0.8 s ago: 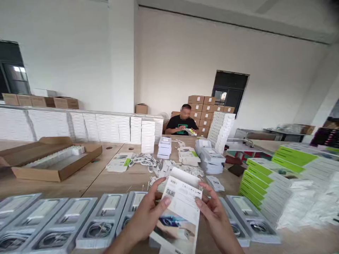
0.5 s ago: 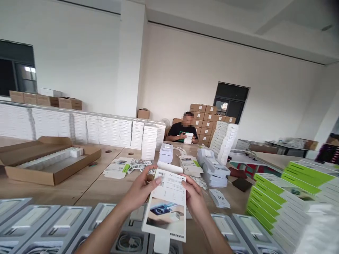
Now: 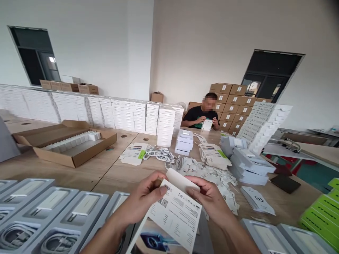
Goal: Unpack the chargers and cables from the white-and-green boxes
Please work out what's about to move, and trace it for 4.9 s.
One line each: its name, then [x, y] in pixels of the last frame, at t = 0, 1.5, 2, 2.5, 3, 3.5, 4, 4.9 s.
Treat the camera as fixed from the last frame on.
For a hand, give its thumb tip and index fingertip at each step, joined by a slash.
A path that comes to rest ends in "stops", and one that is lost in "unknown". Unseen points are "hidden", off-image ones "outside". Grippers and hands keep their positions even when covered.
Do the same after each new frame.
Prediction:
white-and-green charger box: [168, 222] [172, 216] [175, 179] outside outside hidden hidden hidden
white-and-green charger box: [135, 152] [135, 152] [135, 152] [135, 152] [135, 152] [135, 152] [140, 166] [163, 224]
left hand: [168, 186]/[168, 185] [169, 182]/[166, 177] unknown
right hand: [189, 188]/[185, 174] [190, 195]/[180, 184] [176, 204]/[190, 169] outside [279, 183]/[269, 170] [144, 164]/[141, 157] unknown

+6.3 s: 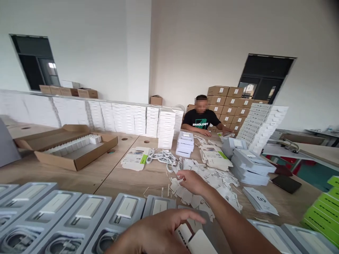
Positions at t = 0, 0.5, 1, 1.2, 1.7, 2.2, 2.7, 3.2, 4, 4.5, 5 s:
white-and-green charger box: [193, 241] [174, 250] [176, 243] [177, 249] outside [170, 248] [177, 236] [174, 233] [177, 228] [176, 228] [179, 228]
small white hang tab: hidden [185, 173] [184, 206] [182, 207] [182, 211] [183, 209] [186, 187] hidden hidden hidden hidden
left hand: outside/[204, 226] [190, 236]/[195, 240] [185, 206]/[185, 220] [187, 212]/[187, 227] [187, 219]/[189, 233] [181, 209]/[182, 223] [180, 201]/[178, 195] [172, 203]/[176, 190] [174, 202]/[177, 189] [181, 200]/[178, 190] [182, 198]/[181, 192]
right hand: [181, 183]/[176, 175] [189, 173]/[189, 175] [189, 199]/[185, 200] [188, 206]/[181, 206] [187, 212]/[184, 224] [190, 183]/[185, 179] [191, 188]/[188, 188] [192, 198]/[184, 196] [192, 196]/[184, 197] [191, 201]/[188, 180] [193, 196]/[189, 185]

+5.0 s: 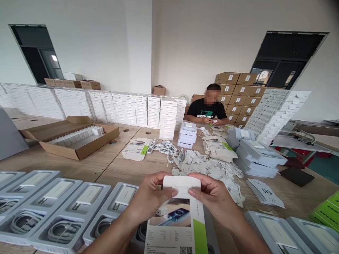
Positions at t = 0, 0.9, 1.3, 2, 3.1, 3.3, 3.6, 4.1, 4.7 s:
white-and-green charger box: [175, 220] [168, 209] [171, 216] [180, 197] [168, 219] [165, 221] [169, 221] [172, 222] [175, 214]
left hand: [179, 191]/[178, 185] [156, 170]/[188, 187] [171, 188]/[195, 199] [172, 175]/[159, 156] [170, 184]/[171, 183] [171, 184]/[171, 184] [174, 189]/[174, 189] [177, 191]/[176, 180] [174, 183]/[176, 178]
right hand: [191, 189]/[188, 177] [200, 177]/[199, 174] [196, 187]/[198, 188] [195, 177]/[185, 179] [193, 183]/[188, 178] [192, 185]/[187, 182] [195, 183]/[196, 192] [189, 191]/[195, 200] [194, 185]/[194, 195]

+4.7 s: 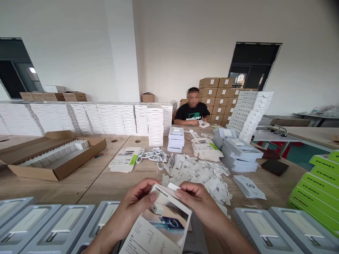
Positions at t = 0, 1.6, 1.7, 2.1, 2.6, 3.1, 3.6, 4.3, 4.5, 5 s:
white-and-green charger box: [159, 226] [151, 213] [151, 208] [150, 193] [160, 186] [158, 182] [162, 175] [159, 174] [156, 172] [143, 164]
plastic tray with charger and cable: [261, 231] [261, 231] [261, 231] [261, 231] [261, 231] [261, 231] [261, 231] [219, 180] [196, 169] [156, 151]
small white leaflet: hidden [248, 185] [248, 185] [248, 185] [246, 189] [154, 199] hidden hidden hidden hidden
left hand: [156, 192]/[160, 186] [151, 180]/[149, 175] unknown
right hand: [177, 191]/[179, 201] [183, 180]/[178, 183] [190, 176]/[187, 176] [254, 194]/[243, 179] [255, 176]/[248, 173] [190, 201]/[171, 184] outside/[252, 206] [227, 178]/[229, 158] [201, 167]/[212, 150] [172, 158]/[176, 143]

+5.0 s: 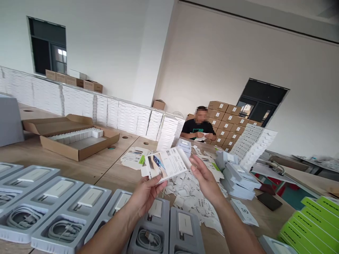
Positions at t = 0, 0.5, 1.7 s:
white-and-green charger box: [165, 164] [193, 201] [187, 217]
left hand: [163, 175]/[159, 165] [172, 181]/[171, 171] [178, 190]/[177, 185]
right hand: [193, 166]/[194, 154] [203, 188]/[203, 173] [195, 193]/[191, 191]

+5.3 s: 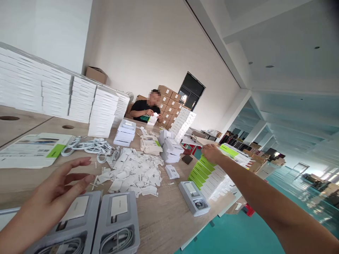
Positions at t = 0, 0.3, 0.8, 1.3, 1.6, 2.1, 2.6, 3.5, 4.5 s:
white-and-green charger box: [217, 155] [227, 151] stops
white-and-green charger box: [36, 149] [36, 149] [36, 149] [25, 157] [64, 133] [76, 229] [82, 244] [102, 211] [89, 223]
right hand: [205, 155]/[202, 152] [171, 161]/[167, 155] [64, 160]/[56, 154] [41, 166]/[41, 168] [92, 149]/[78, 142] [124, 176]/[122, 162] [120, 191]/[117, 186] [125, 177]/[122, 180] [118, 188]/[111, 191]

